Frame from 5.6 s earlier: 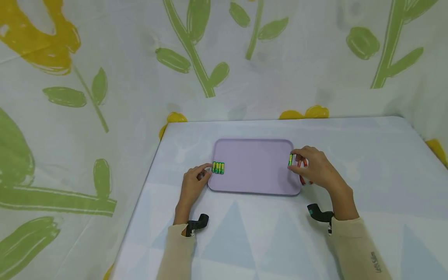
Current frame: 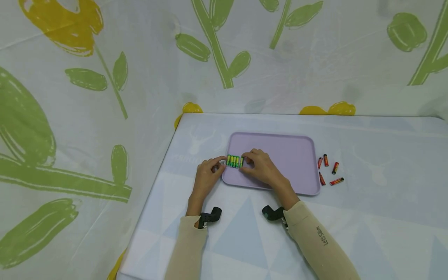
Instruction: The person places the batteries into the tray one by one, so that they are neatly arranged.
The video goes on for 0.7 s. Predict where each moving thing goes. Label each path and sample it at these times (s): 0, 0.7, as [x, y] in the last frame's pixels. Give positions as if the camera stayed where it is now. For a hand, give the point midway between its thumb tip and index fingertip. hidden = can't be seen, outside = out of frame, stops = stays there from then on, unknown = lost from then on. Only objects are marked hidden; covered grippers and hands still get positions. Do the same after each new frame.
right hand: [239, 165] [256, 160]

